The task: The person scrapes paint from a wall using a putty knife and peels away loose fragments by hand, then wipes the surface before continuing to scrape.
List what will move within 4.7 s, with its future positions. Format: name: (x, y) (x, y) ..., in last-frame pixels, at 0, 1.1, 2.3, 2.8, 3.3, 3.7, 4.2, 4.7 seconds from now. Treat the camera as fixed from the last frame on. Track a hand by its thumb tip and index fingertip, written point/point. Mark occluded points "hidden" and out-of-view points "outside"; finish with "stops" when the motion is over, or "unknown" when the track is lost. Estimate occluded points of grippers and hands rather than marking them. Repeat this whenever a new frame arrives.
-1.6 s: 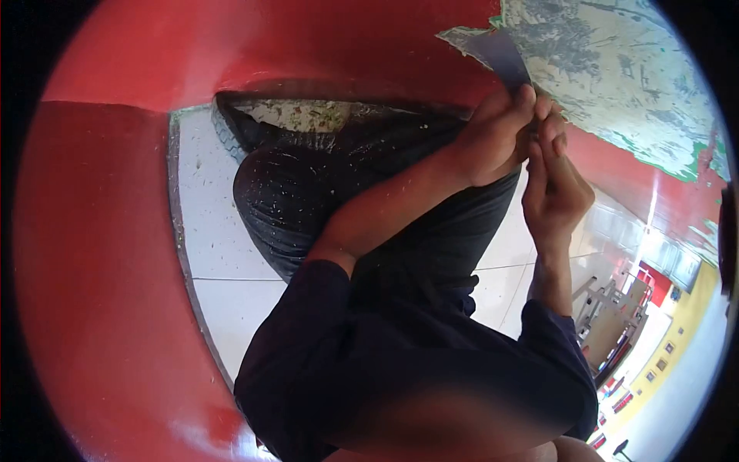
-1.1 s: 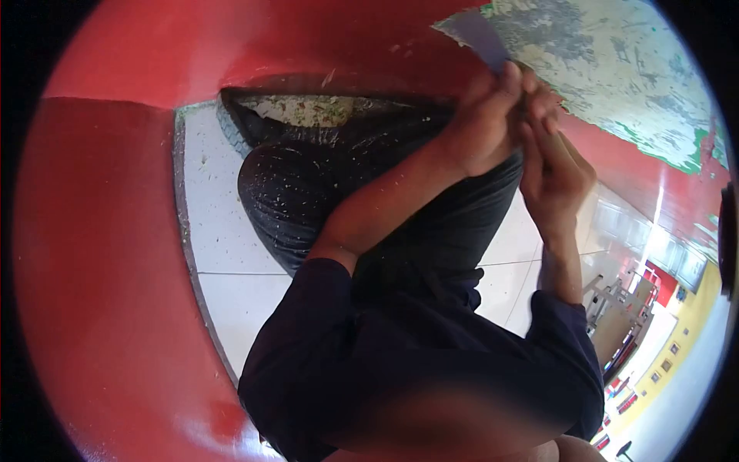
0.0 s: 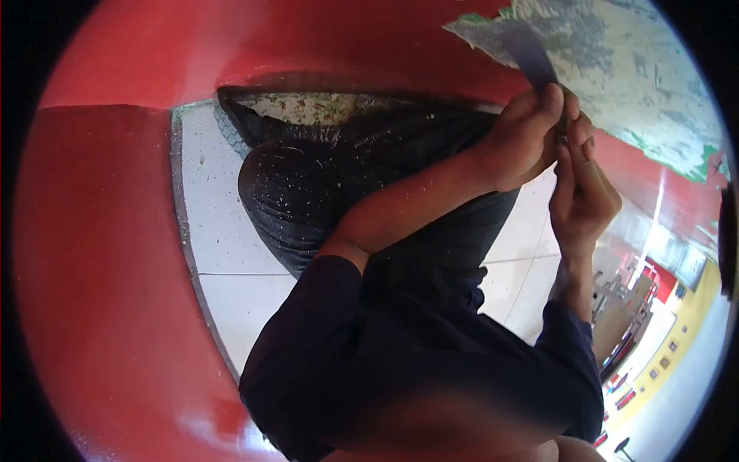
metal putty knife: (543, 76) (486, 41) (533, 160) (535, 160) (545, 161) stops
left hand: (542, 87)/(566, 120) (491, 53)/(532, 86) (521, 102)/(550, 93) (520, 104)/(547, 97) (540, 112)/(558, 111) (553, 100)/(566, 107) (499, 61)/(517, 43) (495, 48)/(527, 10)
right hand: (556, 152)/(560, 134) (529, 122)/(527, 98) (529, 182)/(538, 167) (528, 183)/(536, 167) (536, 185)/(544, 168) (537, 184)/(545, 169) (536, 183)/(542, 167) (541, 181)/(548, 163)

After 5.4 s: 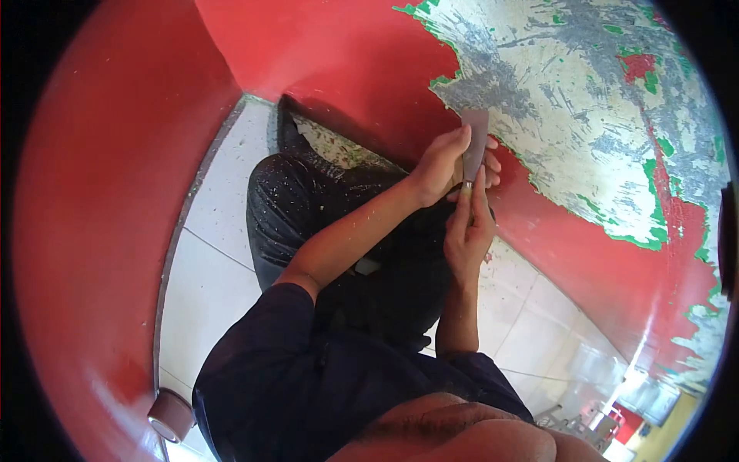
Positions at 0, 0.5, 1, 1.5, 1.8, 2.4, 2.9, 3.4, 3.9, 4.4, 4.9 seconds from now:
metal putty knife: (472, 162) (456, 116) (465, 115) (479, 115) (477, 100) (477, 110) (481, 105) (489, 104) (477, 98) (486, 107) (475, 115)
left hand: (460, 123)/(485, 141) (456, 107)/(476, 125) (465, 99)/(481, 129) (461, 97)/(484, 123) (465, 95)/(487, 129) (461, 89)/(487, 122) (461, 88)/(488, 120) (466, 89)/(491, 121) (457, 88)/(482, 116) (469, 101)/(491, 129) (460, 108)/(481, 137)
right hand: (464, 197)/(477, 170) (466, 170)/(468, 153) (468, 165)/(469, 157) (468, 174)/(472, 160) (467, 171)/(470, 158) (468, 164)/(469, 152) (477, 169)/(480, 155) (475, 168)/(479, 153) (468, 162)/(472, 147) (474, 170)/(477, 157) (468, 173)/(471, 159)

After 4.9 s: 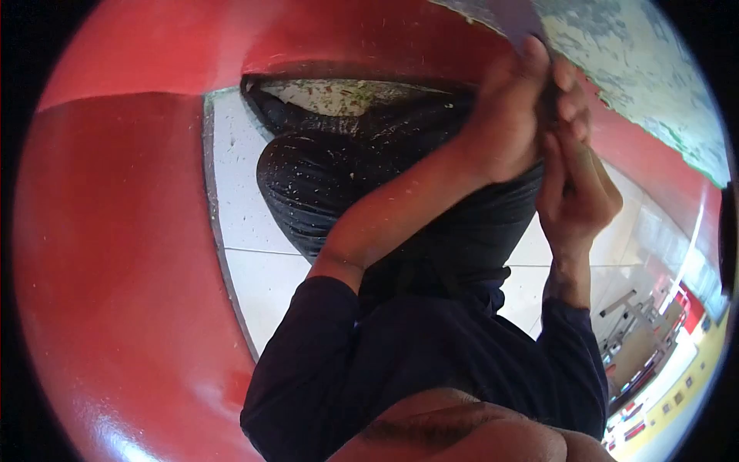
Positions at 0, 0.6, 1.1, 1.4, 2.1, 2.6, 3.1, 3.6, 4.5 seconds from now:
metal putty knife: (529, 35) (517, 37) (499, 39) (483, 28) (507, 50) (510, 51) (495, 51) (512, 43) (553, 26)
left hand: (501, 26)/(548, 71) (495, 19)/(537, 58) (464, 7)/(511, 42) (461, 20)/(508, 56) (477, 6)/(513, 45) (484, 20)/(519, 57) (470, 26)/(502, 61) (476, 21)/(521, 60) (537, 17)/(572, 74)
right hand: (538, 129)/(541, 110) (532, 117)/(532, 100) (530, 119)/(526, 104) (518, 116)/(516, 101) (531, 121)/(527, 101) (525, 122)/(527, 106) (516, 124)/(512, 105) (525, 118)/(523, 99) (546, 125)/(556, 102)

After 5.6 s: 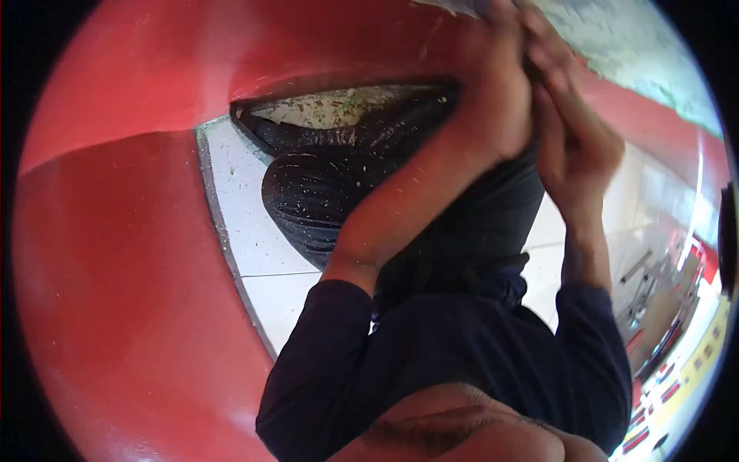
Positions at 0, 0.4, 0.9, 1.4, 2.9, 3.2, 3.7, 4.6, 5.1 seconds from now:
metal putty knife: (515, 23) (515, 41) (490, 44) (439, 14) (550, 27) (549, 20) (532, 11) (508, 127) (502, 136)
left hand: outside/(539, 37) outside/(528, 33) (445, 8)/(492, 37) (473, 21)/(517, 53) outside/(557, 50) outside/(568, 33) outside/(564, 44) (437, 27)/(413, 12) (399, 21)/(404, 30)
right hand: (538, 96)/(538, 78) (541, 99)/(539, 77) (521, 106)/(517, 86) (509, 104)/(499, 82) (557, 115)/(561, 91) (568, 106)/(573, 85) (560, 109)/(558, 81) (520, 150)/(518, 125) (516, 156)/(509, 132)

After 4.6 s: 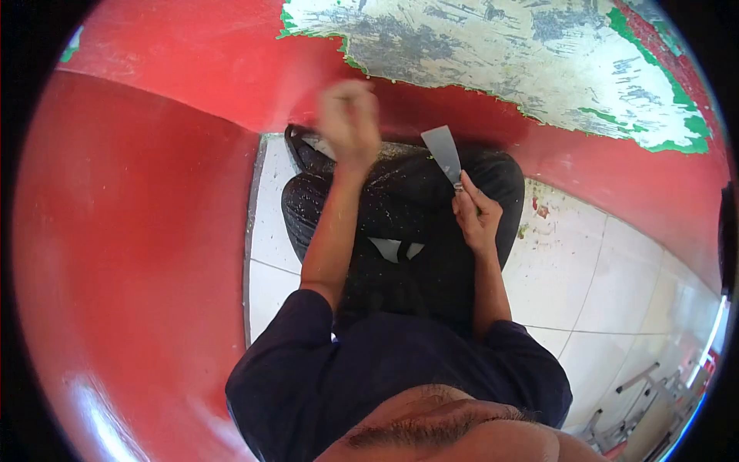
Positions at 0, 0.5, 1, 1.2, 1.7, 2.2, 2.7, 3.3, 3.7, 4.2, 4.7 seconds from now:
metal putty knife: (451, 171) (444, 177) (454, 168) (460, 159) (466, 163) (393, 117) (377, 80) (383, 80) (370, 76) (382, 79) (388, 84)
left hand: (356, 90)/(348, 83) (338, 88)/(349, 93) (240, 31)/(198, 49) (414, 89)/(426, 53) (377, 98)/(368, 71) (354, 99)/(398, 92) (365, 69)/(396, 84) (366, 79)/(394, 95) (363, 70)/(390, 85) (363, 73)/(389, 89) (370, 74)/(398, 92)
right hand: (461, 191)/(461, 170) (456, 196)/(453, 175) (461, 192)/(460, 170) (466, 185)/(468, 161) (467, 185)/(470, 163) (404, 148)/(410, 116) (398, 132)/(395, 99) (402, 139)/(398, 103) (391, 126)/(384, 92) (403, 128)/(406, 96) (408, 126)/(404, 95)

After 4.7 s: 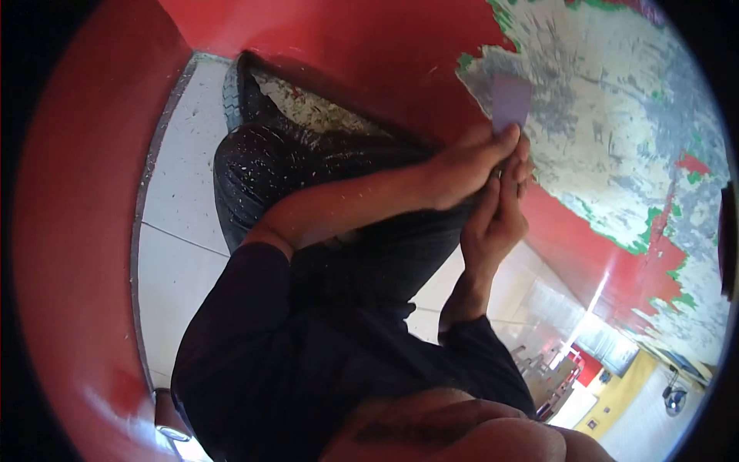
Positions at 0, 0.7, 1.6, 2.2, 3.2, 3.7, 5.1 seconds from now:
metal putty knife: (507, 125) (494, 108) (493, 102) (500, 125) (486, 127) (499, 122) (513, 105)
left hand: (508, 109)/(517, 145) (499, 93)/(510, 128) (501, 99)/(518, 132) (502, 117)/(514, 150) (486, 125)/(499, 153) (492, 108)/(502, 139) (515, 89)/(532, 120)
right hand: (495, 171)/(506, 140) (487, 157)/(497, 127) (494, 175)/(502, 144) (490, 174)/(498, 146) (479, 182)/(485, 151) (488, 171)/(500, 140) (510, 168)/(519, 146)

